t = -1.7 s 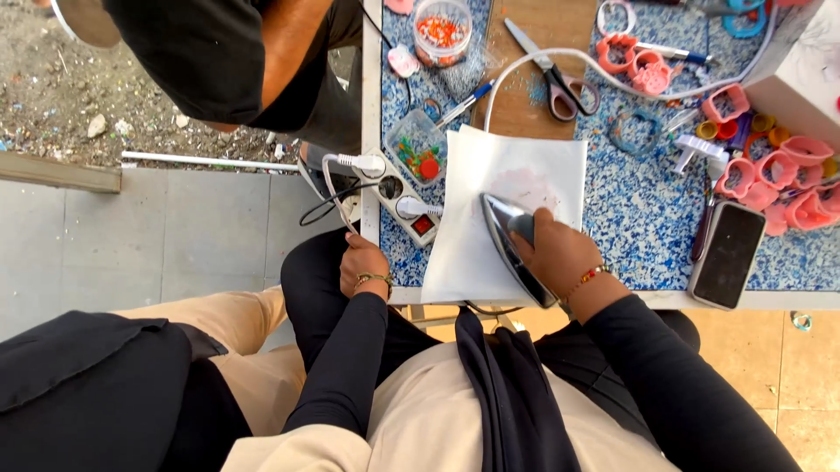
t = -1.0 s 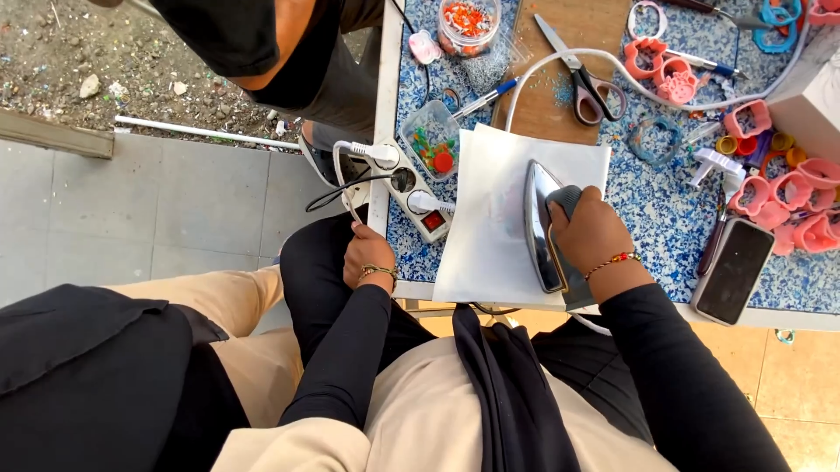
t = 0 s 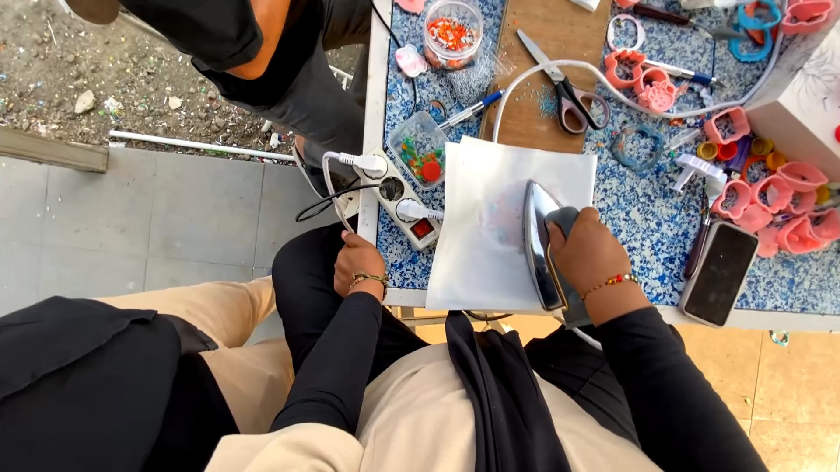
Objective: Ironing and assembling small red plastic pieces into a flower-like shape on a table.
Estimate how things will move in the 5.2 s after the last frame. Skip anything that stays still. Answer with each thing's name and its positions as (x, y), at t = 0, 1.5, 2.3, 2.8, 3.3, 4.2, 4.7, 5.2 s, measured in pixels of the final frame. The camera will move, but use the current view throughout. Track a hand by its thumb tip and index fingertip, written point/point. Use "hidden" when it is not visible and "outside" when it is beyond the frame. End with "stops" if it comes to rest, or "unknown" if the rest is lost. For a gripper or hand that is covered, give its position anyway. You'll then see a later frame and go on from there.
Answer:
small grey clothes iron: (551, 249) (563, 263) (569, 255) (558, 249) (543, 253) (522, 255) (525, 261) (558, 203)
left hand: (343, 230)/(368, 253) (344, 232)/(369, 257) (343, 232)/(369, 257) (344, 233)/(368, 255) (345, 234)/(367, 255) (346, 230)/(371, 256) (331, 246)/(361, 255) (401, 207)/(397, 210)
right hand: (550, 226)/(583, 230) (564, 239)/(594, 243) (572, 228)/(604, 233) (557, 222)/(589, 223) (545, 234)/(575, 233) (519, 245)/(549, 237) (522, 240)/(554, 228) (564, 184)/(600, 180)

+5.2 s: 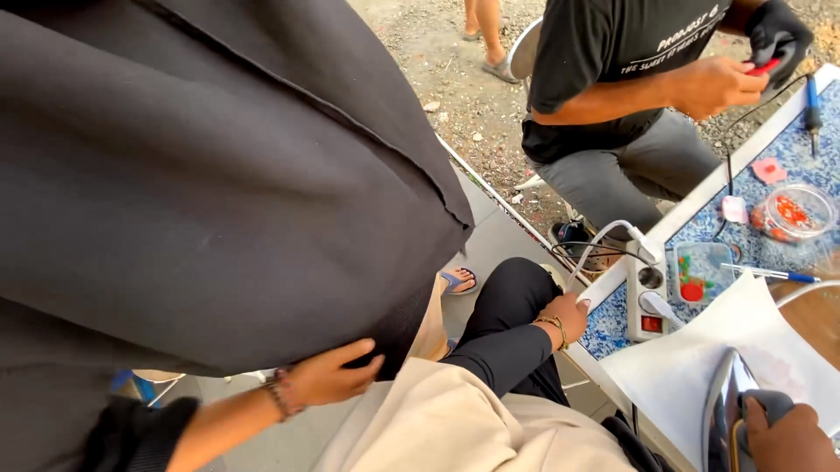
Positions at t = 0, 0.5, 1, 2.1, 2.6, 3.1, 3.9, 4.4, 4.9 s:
small grey clothes iron: (738, 417) (732, 436) (798, 424) outside stops
folded white parchment paper: (715, 374) (715, 374) (715, 374) (742, 374) (748, 379) outside (728, 384) (741, 398) (750, 435)
left hand: (589, 302)/(578, 304) (606, 333)/(580, 294) (606, 357)/(589, 325) (593, 364)/(581, 350) (614, 368)/(600, 359) (631, 352)/(630, 348) (603, 375)/(599, 360) (586, 357)/(584, 342) (655, 363)/(661, 355)
right hand: (750, 408)/(800, 436) (733, 426)/(772, 441) (791, 412)/(832, 436) outside (694, 452)/(734, 450) (791, 352)/(810, 325) (726, 459)/(699, 459) outside outside

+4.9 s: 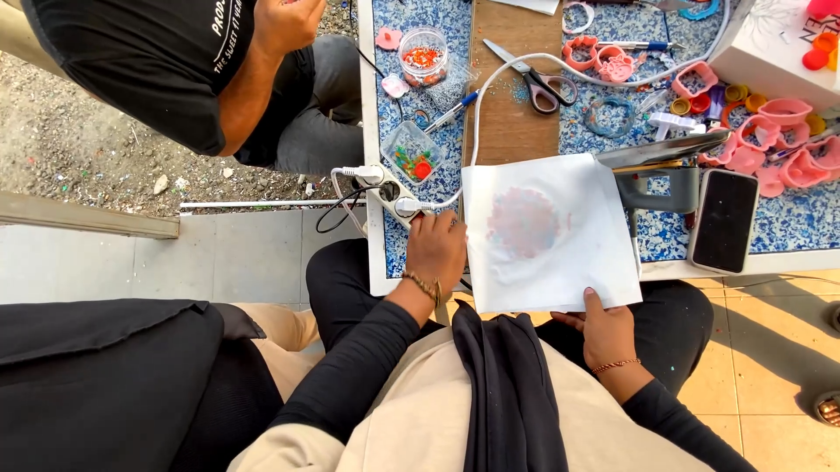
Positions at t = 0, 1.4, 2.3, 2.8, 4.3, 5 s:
folded white parchment paper: (549, 232) (527, 202) (526, 218) (528, 206) (517, 208) (520, 205)
metal palette knife with dark handle: (703, 182) (703, 182) (703, 182) (709, 159) (557, 244) (551, 235)
left hand: (464, 240)/(463, 230) (542, 245)/(542, 231) (491, 199)/(500, 170) (485, 216)/(492, 168) (489, 199)/(483, 197) (519, 256)/(530, 243)
right hand: (590, 289)/(581, 287) (584, 253)/(577, 255) (576, 266)/(581, 263) (690, 189)/(705, 165) (561, 281)/(559, 251) (554, 274)/(554, 246)

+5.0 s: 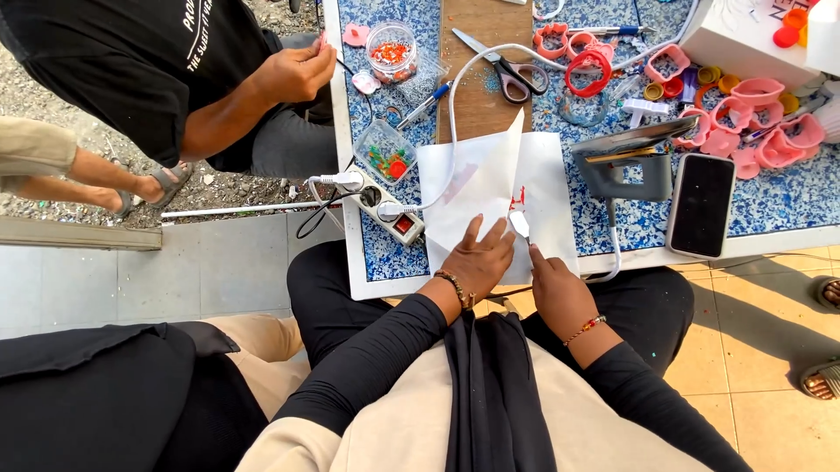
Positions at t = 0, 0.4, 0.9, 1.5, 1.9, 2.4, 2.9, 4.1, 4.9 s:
metal palette knife with dark handle: (526, 236) (524, 226) (526, 234) (523, 205) (529, 207) (533, 219) (538, 217) (518, 223) (522, 222)
left hand: (498, 257)/(508, 244) (494, 267)/(505, 253) (492, 264)/(499, 255) (490, 263)/(495, 256) (490, 260)/(501, 246) (489, 260)/(502, 245) (483, 216)/(482, 199) (476, 201)/(471, 199) (471, 191)/(467, 193)
right hand: (533, 274)/(532, 246) (529, 266)/(531, 240) (534, 271)/(533, 240) (534, 245)/(532, 212) (550, 249)/(540, 216) (546, 255)/(542, 230) (546, 242)/(540, 222) (527, 245)/(523, 226) (528, 250)/(528, 224)

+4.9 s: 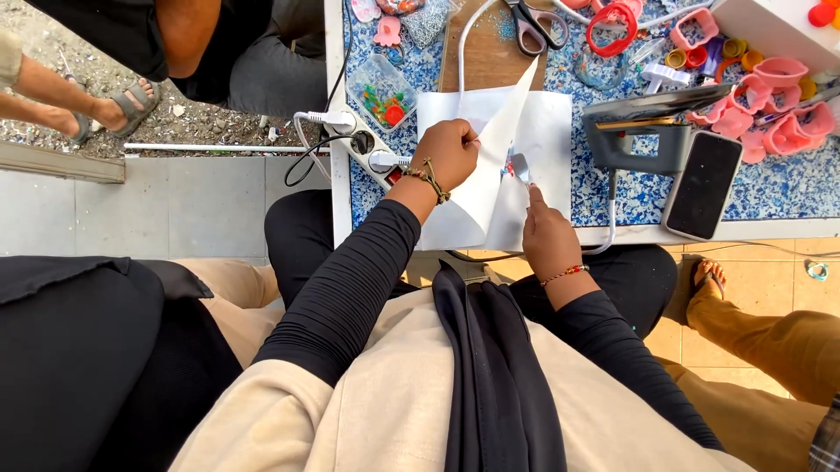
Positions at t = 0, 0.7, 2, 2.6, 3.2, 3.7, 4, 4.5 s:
folded white parchment paper: (496, 168) (498, 159) (503, 161) (502, 159) (500, 158) (501, 163) (489, 152) (462, 149)
metal palette knife with dark handle: (528, 181) (515, 183) (534, 166) (525, 162) (527, 162) (525, 174) stops
left hand: (477, 143)/(472, 146) (482, 147)/(472, 150) (474, 143)/(464, 147) (471, 144)/(461, 149) (470, 146)/(461, 150) (470, 142)/(460, 147) (403, 99)/(392, 98) (363, 101)/(359, 103)

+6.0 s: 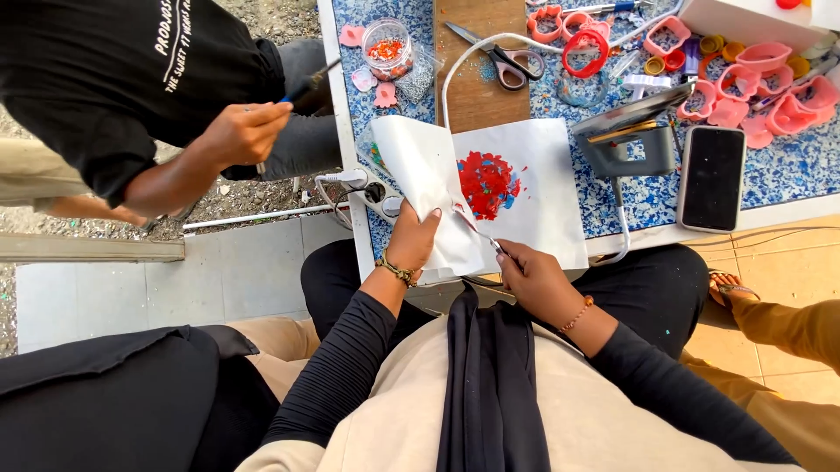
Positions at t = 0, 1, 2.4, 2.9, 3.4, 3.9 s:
folded white parchment paper: (483, 197) (486, 203) (455, 201) (479, 217) (467, 203) (467, 203)
metal palette knife with dark handle: (480, 231) (501, 226) (549, 230) (571, 237) (557, 259) (509, 232)
left hand: (440, 212)/(432, 192) (444, 222)/(433, 191) (332, 204)/(303, 162) (359, 227)/(354, 193) (488, 303)/(497, 266) (481, 281)/(496, 254)
right hand: (499, 259)/(494, 244) (510, 248)/(505, 238) (564, 266)/(567, 238) (580, 259)/(585, 233) (581, 284)/(572, 258) (525, 258)/(521, 232)

